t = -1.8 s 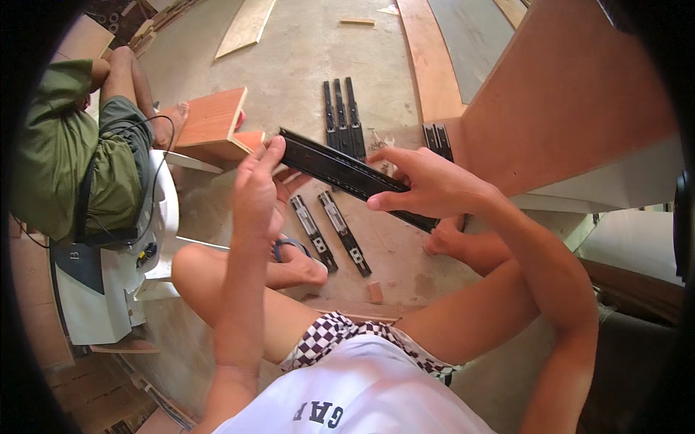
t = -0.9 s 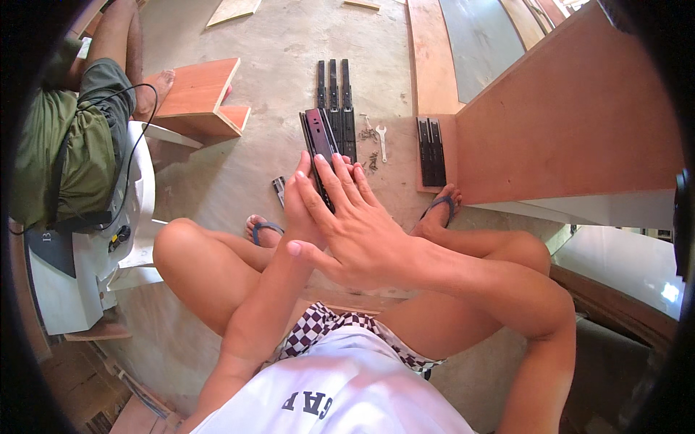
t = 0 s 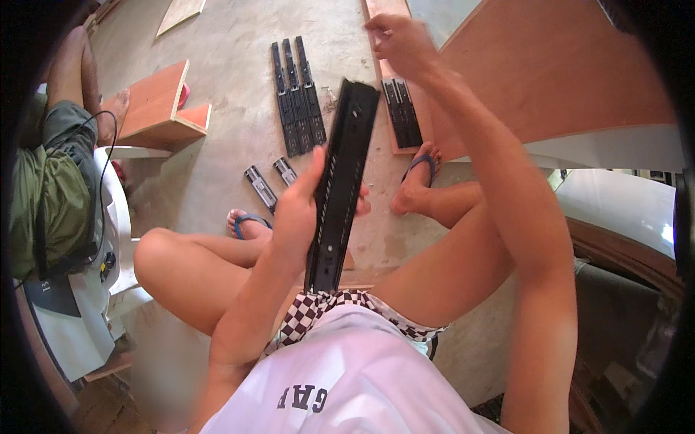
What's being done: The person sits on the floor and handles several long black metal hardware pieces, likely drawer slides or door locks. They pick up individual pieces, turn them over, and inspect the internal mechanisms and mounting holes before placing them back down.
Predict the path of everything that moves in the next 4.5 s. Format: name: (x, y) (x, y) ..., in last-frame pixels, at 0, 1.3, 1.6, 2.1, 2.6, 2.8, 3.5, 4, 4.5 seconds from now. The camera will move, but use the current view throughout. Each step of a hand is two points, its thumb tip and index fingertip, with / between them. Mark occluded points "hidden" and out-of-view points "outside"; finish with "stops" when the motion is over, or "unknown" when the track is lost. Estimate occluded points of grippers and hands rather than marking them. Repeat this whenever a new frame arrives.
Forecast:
black metal drawer slide: (341, 187) (317, 175) (324, 168) (321, 153) (370, 149) (400, 151) (375, 121) (257, 95) (262, 101)
left hand: (306, 145)/(351, 166) (313, 136)/(325, 135) (330, 145)/(335, 131) (327, 125)/(338, 147) (357, 186)/(360, 196) (389, 235)/(375, 224) (347, 205)/(328, 181) (266, 132)/(252, 133) (270, 126)/(255, 125)
right hand: (366, 29)/(365, 23) (304, 114)/(315, 98) (316, 98)/(329, 97) (315, 67)/(324, 77) (404, 22)/(395, 30) (453, 19)/(444, 24) (459, 14)/(447, 16) (474, 52)/(479, 40) (476, 58)/(479, 41)

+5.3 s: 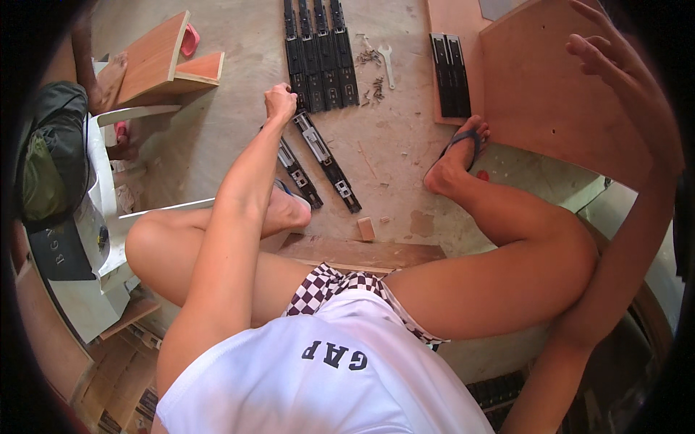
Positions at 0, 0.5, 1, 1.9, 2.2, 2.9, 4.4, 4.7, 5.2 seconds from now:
black drawer slide with gray mechanism: (327, 161) (327, 161) (327, 161) (336, 172) (321, 215) (273, 208) (224, 185) (246, 181) (278, 187)
left hand: (294, 93)/(289, 88) (295, 102)/(292, 102) (295, 107)/(288, 106) (332, 138)/(316, 136) (346, 112)/(332, 105) (298, 96)/(318, 91) (261, 101)/(298, 97) (277, 104)/(319, 105) (290, 105)/(334, 106)
right hand: (582, 44)/(576, 12) (566, 49)/(554, 23) (566, 63)/(558, 41) (518, 109)/(505, 77) (416, 178)/(434, 173) (330, 181)/(321, 177) (325, 236)/(318, 176) (318, 228)/(322, 168) (313, 212)/(322, 143)

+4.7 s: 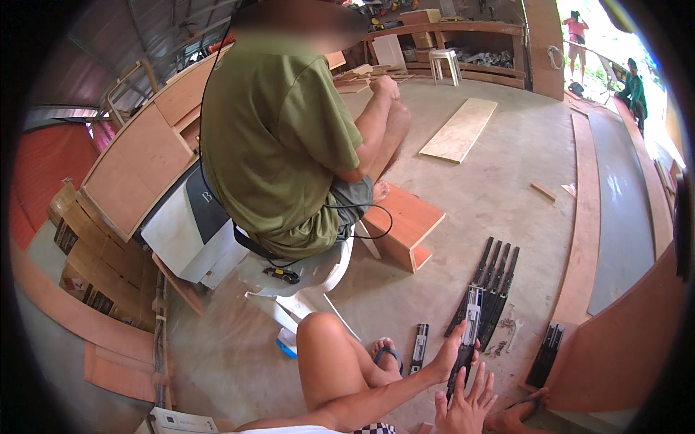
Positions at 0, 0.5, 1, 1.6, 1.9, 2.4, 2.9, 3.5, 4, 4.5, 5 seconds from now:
black drawer slide with gray mechanism: (466, 347) (471, 359) (485, 361) (480, 350) (481, 354) (474, 348) (487, 356) (488, 329) (493, 317) (488, 365) (469, 339)
left hand: (461, 322)/(478, 338) (466, 327)/(484, 343) (464, 332)/(505, 340) (459, 323)/(496, 331) (463, 324)/(498, 327) (457, 319)/(489, 319) (477, 331)/(505, 334) (485, 327)/(491, 318) (488, 323)/(500, 320) (485, 330)/(502, 334) (458, 305)/(484, 317)
right hand: (441, 396)/(467, 368) (451, 385)/(481, 356) (451, 385)/(486, 362) (458, 389)/(476, 365) (462, 387)/(475, 364) (464, 392)/(467, 370) (478, 380)/(481, 360) (476, 366)/(502, 337) (474, 365)/(489, 349) (483, 369)/(478, 362) (465, 372)/(459, 371)

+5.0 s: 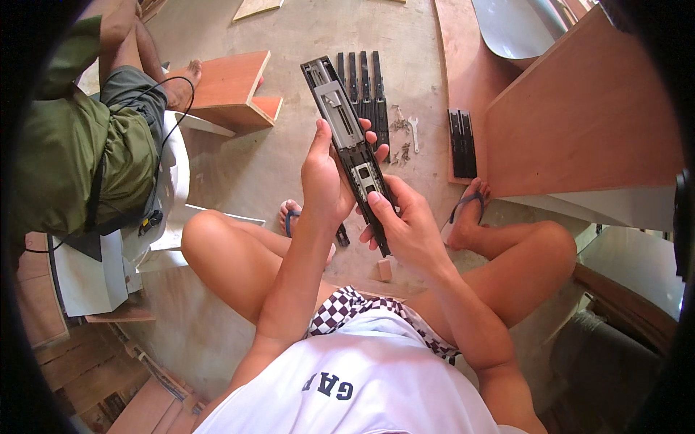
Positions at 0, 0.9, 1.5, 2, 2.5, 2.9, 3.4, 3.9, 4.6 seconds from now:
black drawer slide with gray mechanism: (352, 152) (349, 152) (337, 153) (317, 161) (318, 165) (319, 162) (365, 202) (334, 173) (346, 169)
left hand: (313, 121)/(356, 119) (314, 128)/(361, 130) (336, 131)/(329, 110) (302, 135)/(288, 117) (303, 138)/(292, 127) (300, 130)/(290, 115) (360, 159)/(367, 154) (312, 141)/(307, 142) (301, 132)/(301, 128)
right hand: (372, 192)/(365, 193) (367, 193)/(363, 204) (366, 198)/(357, 197) (372, 201)/(364, 193) (393, 185)/(355, 185) (371, 200)/(362, 173) (364, 185)/(375, 166) (402, 187)/(404, 202) (409, 198)/(410, 203)

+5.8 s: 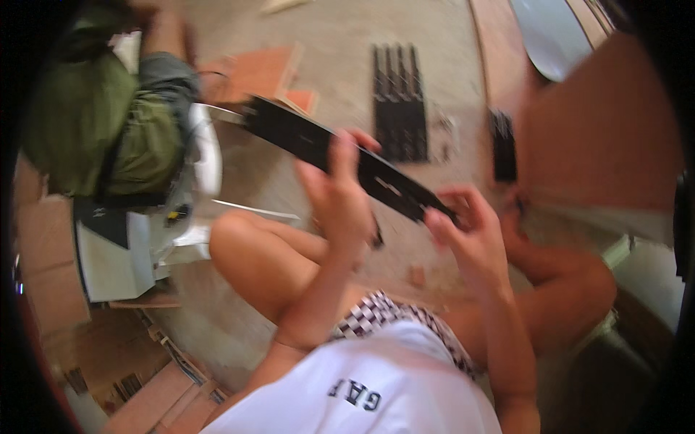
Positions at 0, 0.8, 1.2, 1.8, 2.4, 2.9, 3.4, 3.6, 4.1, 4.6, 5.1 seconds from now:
black drawer slide with gray mechanism: (350, 161) (334, 170) (343, 170) (362, 172) (362, 185) (378, 183) (367, 179) (365, 176) (353, 185) (362, 193) (366, 190)
left hand: (339, 130)/(334, 133) (308, 122)/(331, 100) (306, 123)/(339, 95) (323, 130)/(367, 111) (306, 138)/(337, 118) (332, 143)/(364, 130) (315, 145)/(360, 130) (316, 152)/(379, 144) (302, 170)/(353, 154) (310, 206)/(370, 168) (316, 202)/(381, 172)
right hand: (428, 212)/(437, 200) (386, 271)/(387, 234) (384, 277)/(369, 237) (398, 253)/(400, 223) (405, 265)/(407, 281) (404, 259)/(413, 259) (407, 262)/(410, 274) (410, 261)/(414, 275) (411, 265)/(408, 282) stops

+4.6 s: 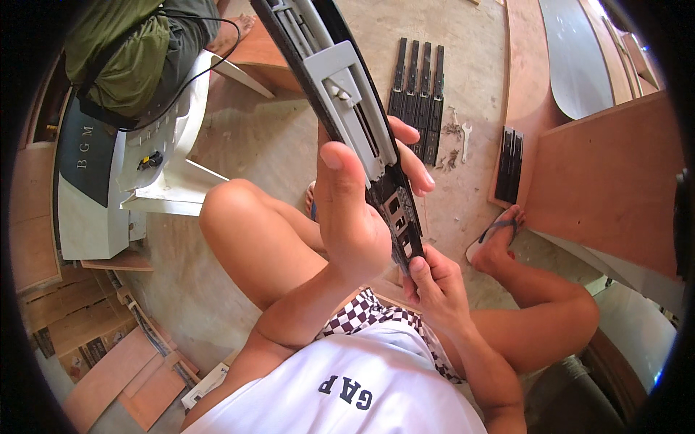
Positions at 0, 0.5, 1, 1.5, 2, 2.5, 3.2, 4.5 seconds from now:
black drawer slide with gray mechanism: (371, 157) (377, 154) (370, 154) (380, 169) (364, 162) (371, 172) (325, 197) (374, 135)
left hand: (308, 148)/(391, 122) (315, 147)/(404, 131) (312, 121)/(396, 128) (337, 118)/(384, 114) (308, 118)/(378, 118) (296, 155)/(387, 109) (310, 230)/(297, 82) (378, 133)/(384, 95)
right hand: (413, 255)/(408, 277) (414, 255)/(409, 281) (413, 268)/(413, 292) (407, 288)/(418, 303) (401, 292)/(405, 295) (389, 276)/(380, 264) (403, 245)/(387, 234) (424, 235)/(421, 239)

